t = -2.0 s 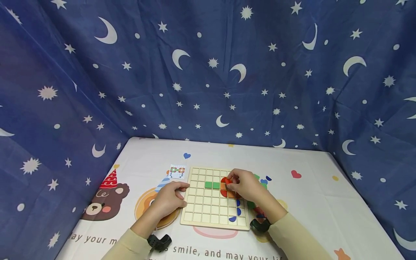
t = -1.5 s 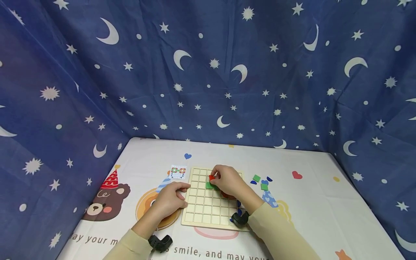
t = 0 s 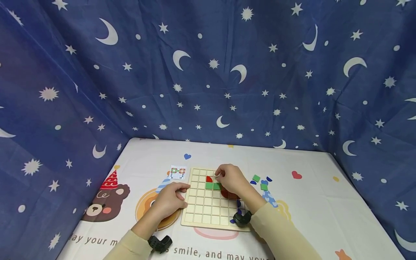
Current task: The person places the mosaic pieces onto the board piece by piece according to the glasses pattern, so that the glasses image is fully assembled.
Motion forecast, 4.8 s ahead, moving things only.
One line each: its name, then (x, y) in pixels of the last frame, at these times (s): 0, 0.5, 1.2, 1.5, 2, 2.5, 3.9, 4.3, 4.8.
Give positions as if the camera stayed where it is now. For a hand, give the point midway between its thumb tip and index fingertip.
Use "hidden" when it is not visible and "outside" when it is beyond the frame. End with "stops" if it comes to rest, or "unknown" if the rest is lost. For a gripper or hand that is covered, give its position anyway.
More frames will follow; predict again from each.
green square tile: (264, 187) (264, 187) (265, 186) (263, 188) (244, 183) (218, 179) (202, 179) stops
right hand: (215, 178) (238, 179) (262, 187) (261, 190) (241, 185) (216, 182) (203, 178) (204, 178) (218, 178)

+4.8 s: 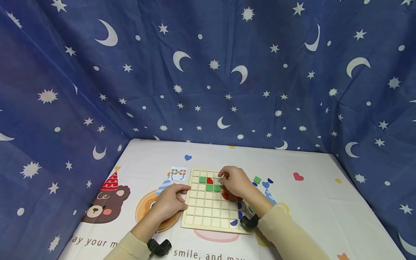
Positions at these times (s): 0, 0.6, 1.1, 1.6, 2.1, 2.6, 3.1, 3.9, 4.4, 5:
red quarter-circle tile: (267, 208) (267, 208) (267, 208) (267, 208) (266, 208) (264, 207) (254, 198) (216, 183) (202, 179) (196, 178)
right hand: (219, 179) (246, 186) (262, 202) (263, 206) (264, 207) (260, 206) (254, 197) (218, 181) (203, 177) (197, 177)

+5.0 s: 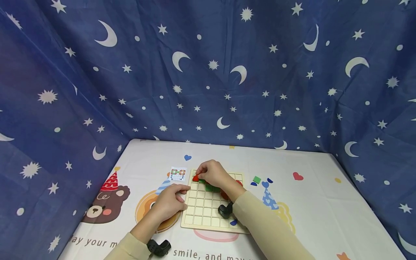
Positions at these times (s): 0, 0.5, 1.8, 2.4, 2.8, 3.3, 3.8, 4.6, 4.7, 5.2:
green square tile: (257, 180) (257, 180) (257, 180) (257, 180) (257, 180) (257, 179) (256, 181) (239, 182) (235, 183) (214, 185)
right hand: (196, 177) (196, 179) (206, 179) (230, 181) (246, 182) (256, 180) (255, 181) (240, 183) (235, 184) (214, 186)

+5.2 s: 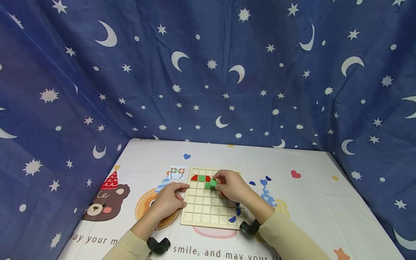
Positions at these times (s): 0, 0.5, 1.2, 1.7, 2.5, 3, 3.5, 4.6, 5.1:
green square tile: (213, 183) (199, 183) (194, 184) stops
right hand: (213, 184) (199, 184) (194, 185) (195, 184) (194, 184) (200, 186) (220, 189) (256, 209) (257, 211)

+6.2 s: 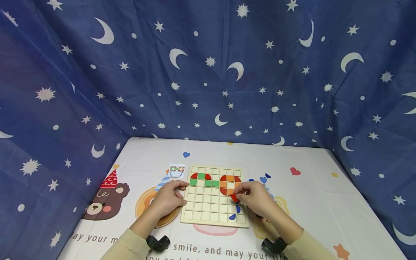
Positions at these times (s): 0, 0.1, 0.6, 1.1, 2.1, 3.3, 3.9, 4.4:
red quarter-circle tile: (235, 197) (231, 197) (213, 191) (199, 189) (193, 189) stops
right hand: (235, 196) (231, 195) (213, 190) (199, 187) (194, 189) (196, 189) (214, 192) (238, 196)

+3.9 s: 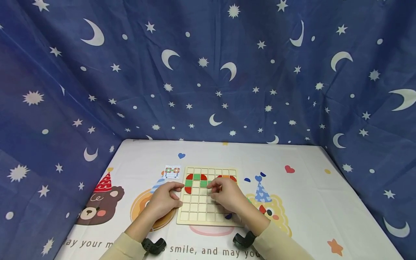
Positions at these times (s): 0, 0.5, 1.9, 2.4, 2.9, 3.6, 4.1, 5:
green square tile: hidden hidden (236, 197) (217, 193) (202, 188) (195, 190) stops
right hand: (209, 192) (233, 195) (235, 199) (216, 195) (202, 190) (195, 191) (198, 191) (199, 194)

